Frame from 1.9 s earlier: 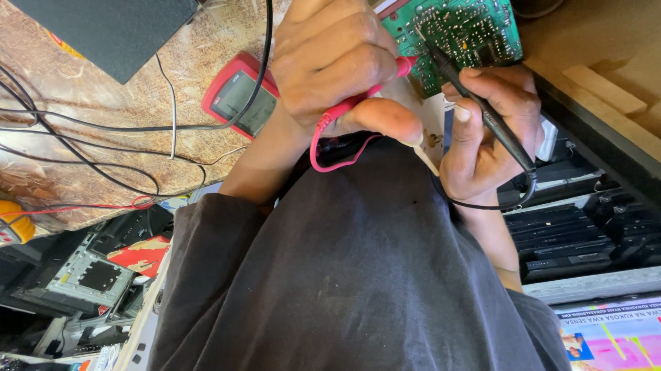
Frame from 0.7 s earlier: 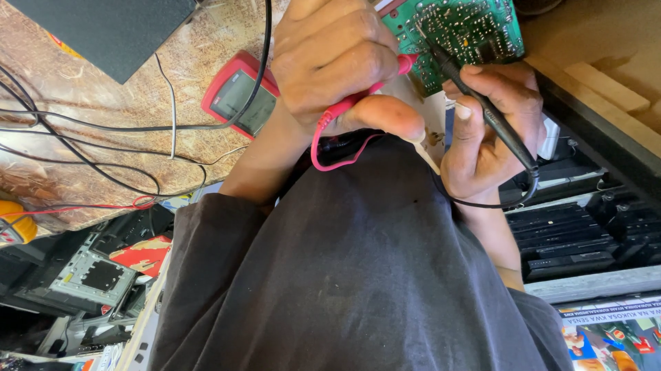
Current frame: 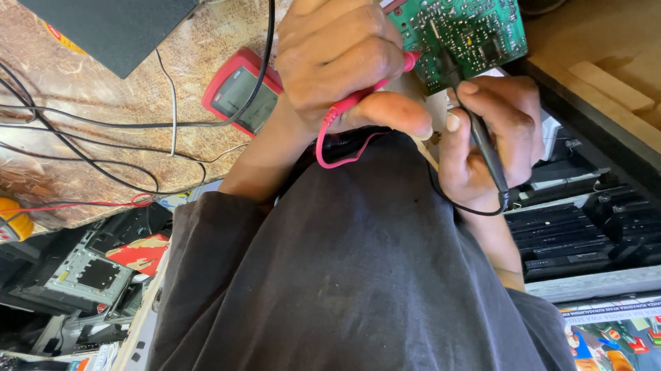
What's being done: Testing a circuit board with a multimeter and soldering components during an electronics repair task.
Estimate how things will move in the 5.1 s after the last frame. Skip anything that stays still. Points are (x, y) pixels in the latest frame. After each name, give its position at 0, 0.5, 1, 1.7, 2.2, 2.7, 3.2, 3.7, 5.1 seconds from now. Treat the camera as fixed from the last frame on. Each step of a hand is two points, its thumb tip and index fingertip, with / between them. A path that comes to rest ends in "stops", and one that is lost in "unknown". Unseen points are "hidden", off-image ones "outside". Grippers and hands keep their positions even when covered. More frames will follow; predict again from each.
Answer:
red multimeter probe: (370, 86) (363, 85) (346, 63) (350, 70) (355, 69) stops
black multimeter probe: (475, 118) (456, 133) (461, 128) stops
left hand: (419, 128)/(387, 73) (388, 136)/(372, 72) (367, 114)/(361, 54) (387, 113)/(366, 59) (393, 108)/(368, 59) (397, 107)/(365, 59) (387, 110)/(369, 55) (391, 108)/(368, 56) (391, 105)/(371, 55)
right hand: (457, 117)/(468, 93) (446, 124)/(458, 117) (450, 115)/(460, 109) stops

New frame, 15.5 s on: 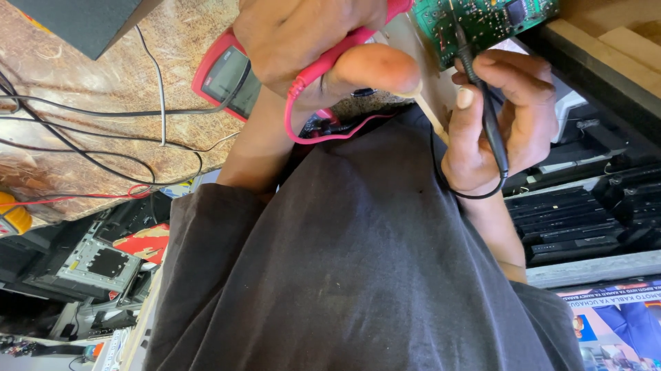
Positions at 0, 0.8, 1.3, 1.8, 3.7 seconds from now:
black multimeter probe: (483, 97) (486, 109) (485, 110) (492, 108) (501, 100)
right hand: (472, 91)/(483, 68) (481, 102)/(488, 87) (480, 100)/(487, 86) (488, 98)/(496, 85) (488, 89)/(492, 62)

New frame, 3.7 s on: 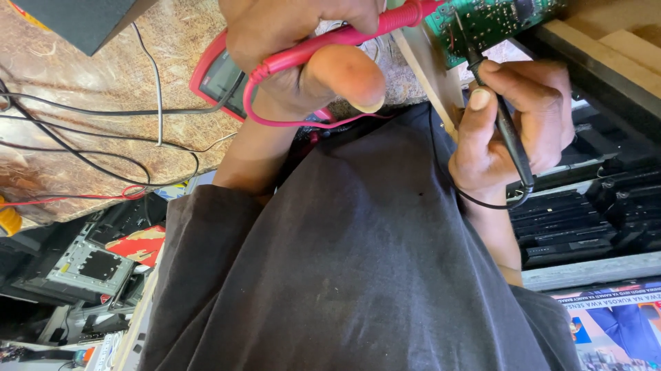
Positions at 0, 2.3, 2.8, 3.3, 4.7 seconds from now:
red multimeter probe: hidden hidden hidden outside (328, 64)
black multimeter probe: (498, 105) (514, 70) (524, 68) stops
green circuit board on wooden panel: (485, 19) (485, 19) (485, 19) (472, 3) outside
right hand: (485, 94)/(488, 68) (533, 68)/(559, 28) (578, 117)/(555, 98) (460, 122)/(476, 102) (456, 112)/(471, 102)

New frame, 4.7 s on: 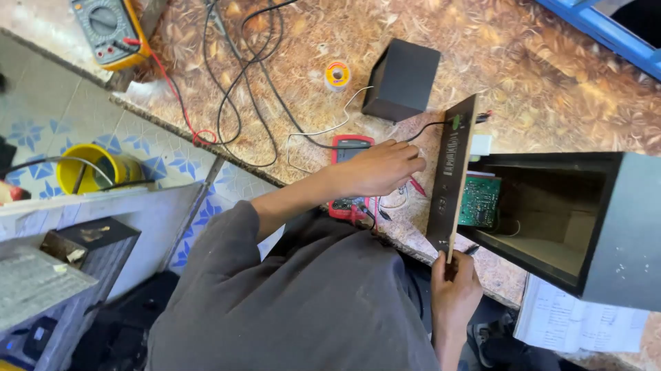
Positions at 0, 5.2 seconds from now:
red multimeter probe: (415, 184) (388, 190)
green circuit board on wooden panel: (465, 194) (435, 205)
left hand: (410, 175)/(420, 168) (395, 201)/(391, 199)

